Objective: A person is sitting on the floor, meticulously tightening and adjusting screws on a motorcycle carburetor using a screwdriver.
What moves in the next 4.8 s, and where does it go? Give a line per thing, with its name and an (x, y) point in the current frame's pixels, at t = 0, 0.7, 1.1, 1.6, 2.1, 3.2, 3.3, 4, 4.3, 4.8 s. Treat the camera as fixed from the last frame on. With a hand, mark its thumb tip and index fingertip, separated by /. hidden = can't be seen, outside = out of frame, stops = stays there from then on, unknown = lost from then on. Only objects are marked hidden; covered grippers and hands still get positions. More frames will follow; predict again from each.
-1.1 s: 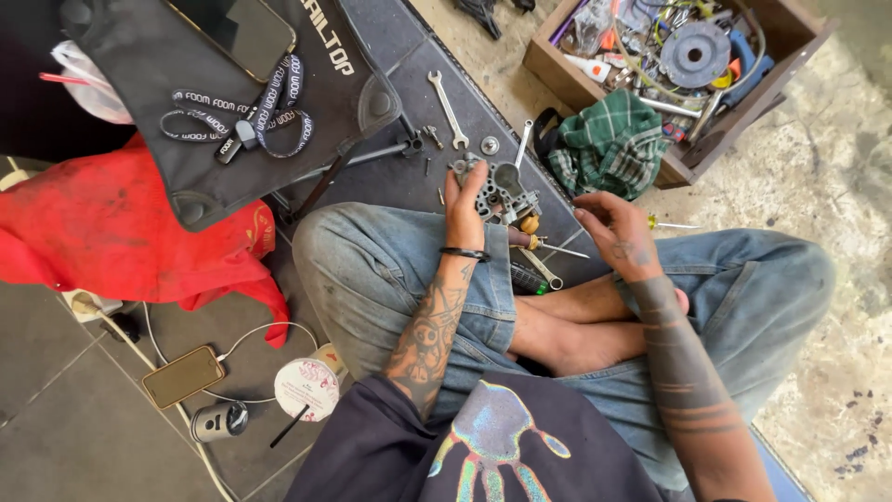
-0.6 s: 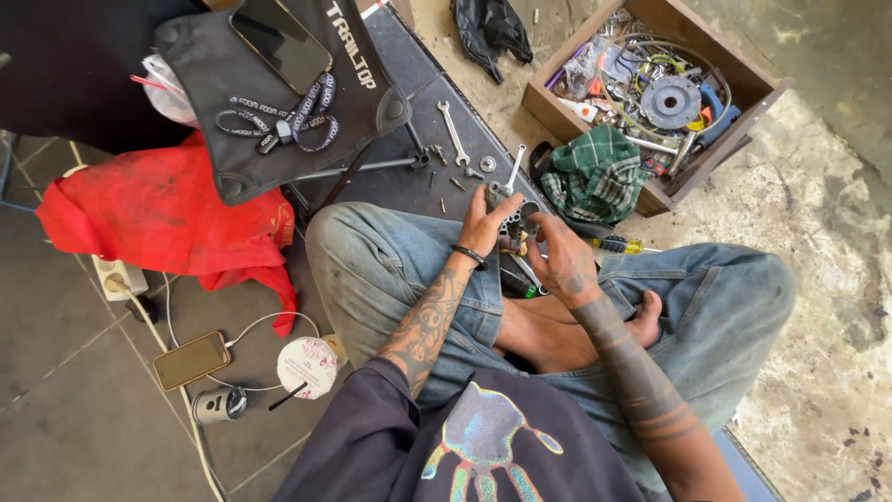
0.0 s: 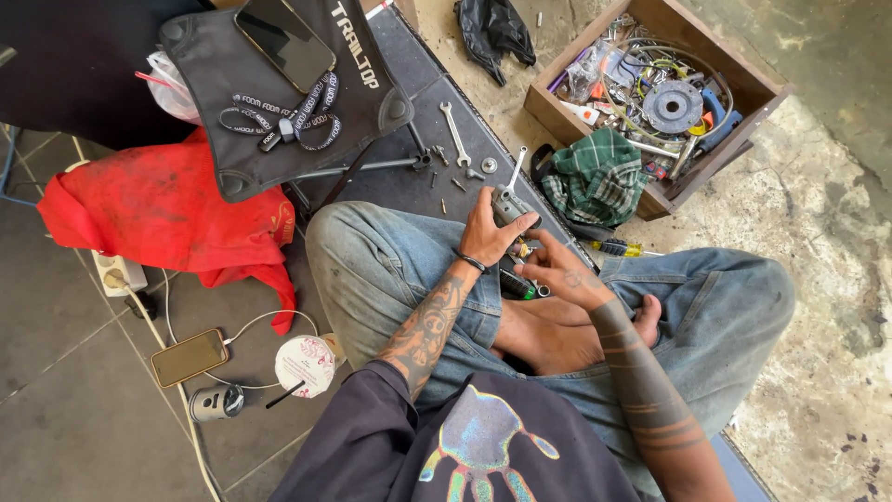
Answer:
grey metal carburetor body: (510, 211) (523, 214) (517, 214) (502, 207) (468, 195) (513, 217) stops
brown and yellow handled screwdriver: (521, 250) (521, 250) (521, 250) (521, 250) (521, 250) (638, 239) (629, 252) (568, 265) (551, 285) (549, 284)
left hand: (545, 219)/(512, 202) (550, 225)/(518, 201) (547, 228)/(514, 202) (523, 204)/(504, 196) (465, 176)/(456, 182) (502, 194)/(501, 199) (505, 200)/(504, 200) (517, 211)/(506, 208) (518, 208)/(504, 206) (518, 203)/(505, 206)
right hand: (521, 271)/(522, 240) (517, 265)/(522, 227) (512, 270)/(518, 225) (525, 270)/(529, 228) (576, 241)/(578, 242) (583, 235)/(597, 230) (570, 245)/(587, 239) (540, 245)/(542, 242) (537, 271)/(535, 255) (535, 263)/(534, 252)

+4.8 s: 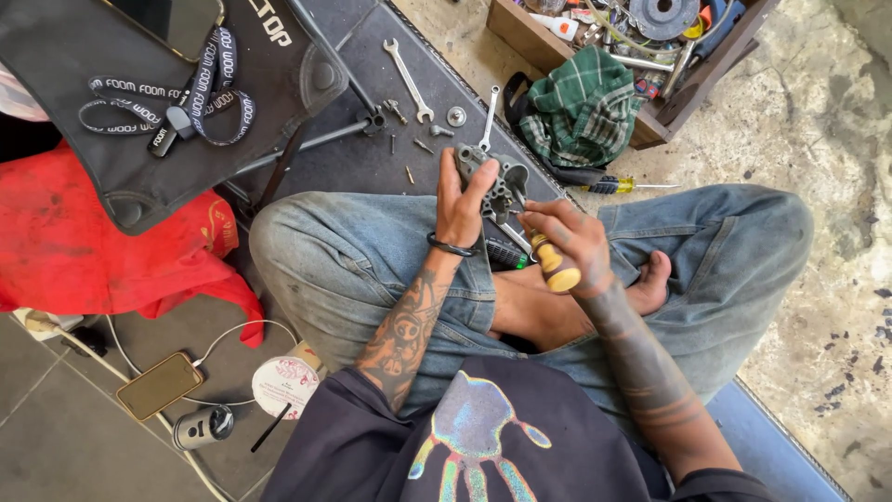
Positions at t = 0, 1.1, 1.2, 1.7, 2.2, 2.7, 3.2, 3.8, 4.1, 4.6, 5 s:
grey metal carburetor body: (492, 179) (505, 187) (504, 187) (502, 189) stops
brown and yellow handled screwdriver: (545, 252) (563, 225) (561, 238) (554, 233) (555, 236) (563, 204) (578, 209) (575, 208) stops
left hand: (498, 163)/(481, 165) (514, 172)/(498, 171) (508, 166)/(496, 170) (504, 169)/(496, 174) (506, 166)/(493, 174) (525, 178)/(506, 186) (513, 171)/(501, 181) (512, 169)/(500, 180) (506, 164)/(497, 178) stops
right hand: (528, 234)/(523, 219) (536, 207)/(536, 205) (537, 208)/(534, 208) (525, 216)/(525, 213) (532, 215)/(527, 208) (529, 216)/(530, 203) (546, 217)/(551, 204) (544, 215)/(559, 222) (540, 219)/(557, 229) (538, 214)/(550, 204) (536, 215)/(547, 207)

